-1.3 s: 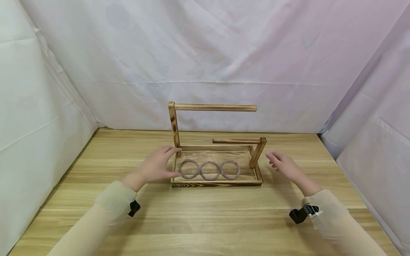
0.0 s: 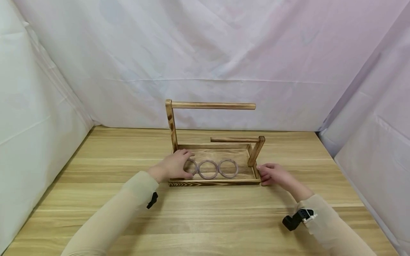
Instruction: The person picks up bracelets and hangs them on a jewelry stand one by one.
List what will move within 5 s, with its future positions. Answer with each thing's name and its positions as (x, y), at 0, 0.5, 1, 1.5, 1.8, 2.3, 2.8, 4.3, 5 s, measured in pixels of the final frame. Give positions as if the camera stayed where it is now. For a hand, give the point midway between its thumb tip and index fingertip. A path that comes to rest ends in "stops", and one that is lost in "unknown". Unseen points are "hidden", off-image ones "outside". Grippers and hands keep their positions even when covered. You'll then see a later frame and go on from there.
pale purple bangle: (188, 168) (188, 168) (188, 168) (190, 163) (191, 161) (194, 154) (196, 150) (201, 143) (207, 141)
left hand: (194, 166) (194, 167) (195, 169) (196, 162) (197, 160) (199, 154) (199, 148) (204, 143) (210, 141)

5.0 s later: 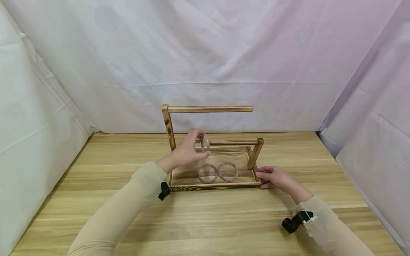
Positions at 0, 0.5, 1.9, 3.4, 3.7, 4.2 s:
pale purple bangle: (205, 144) (210, 142) (221, 139) (233, 138) (235, 138) (238, 139)
left hand: (208, 144) (213, 142) (224, 140) (236, 138) (240, 138) (243, 140)

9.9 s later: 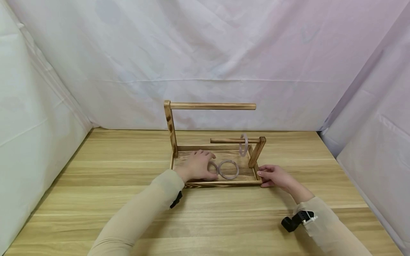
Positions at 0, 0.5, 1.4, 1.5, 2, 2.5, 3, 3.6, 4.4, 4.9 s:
pale purple bangle: (209, 171) (209, 170) (210, 168) (210, 167) (208, 165) (207, 160) (203, 156) (200, 152) (200, 147) (199, 144)
left hand: (218, 168) (217, 171) (217, 171) (217, 170) (215, 166) (214, 162) (210, 157) (206, 152) (206, 147) (205, 144)

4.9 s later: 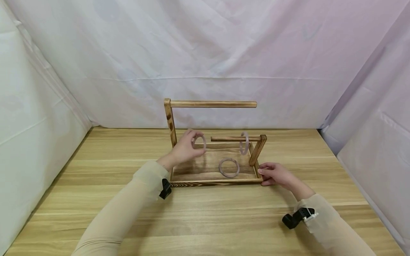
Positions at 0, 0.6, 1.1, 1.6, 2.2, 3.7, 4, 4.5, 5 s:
pale purple bangle: (199, 143) (199, 142) (198, 141) (200, 140) (205, 139) (217, 137) (219, 137) (224, 137) (228, 136)
left hand: (206, 143) (206, 141) (205, 140) (206, 140) (212, 139) (223, 136) (226, 136) (231, 137) (234, 137)

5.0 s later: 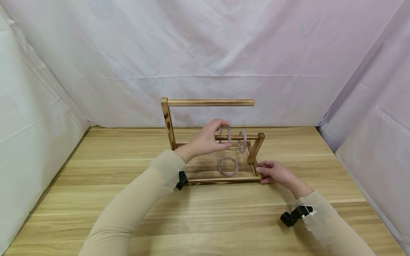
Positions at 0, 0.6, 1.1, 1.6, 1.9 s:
left hand: (232, 136) (235, 136) (236, 137) (240, 138) (240, 139)

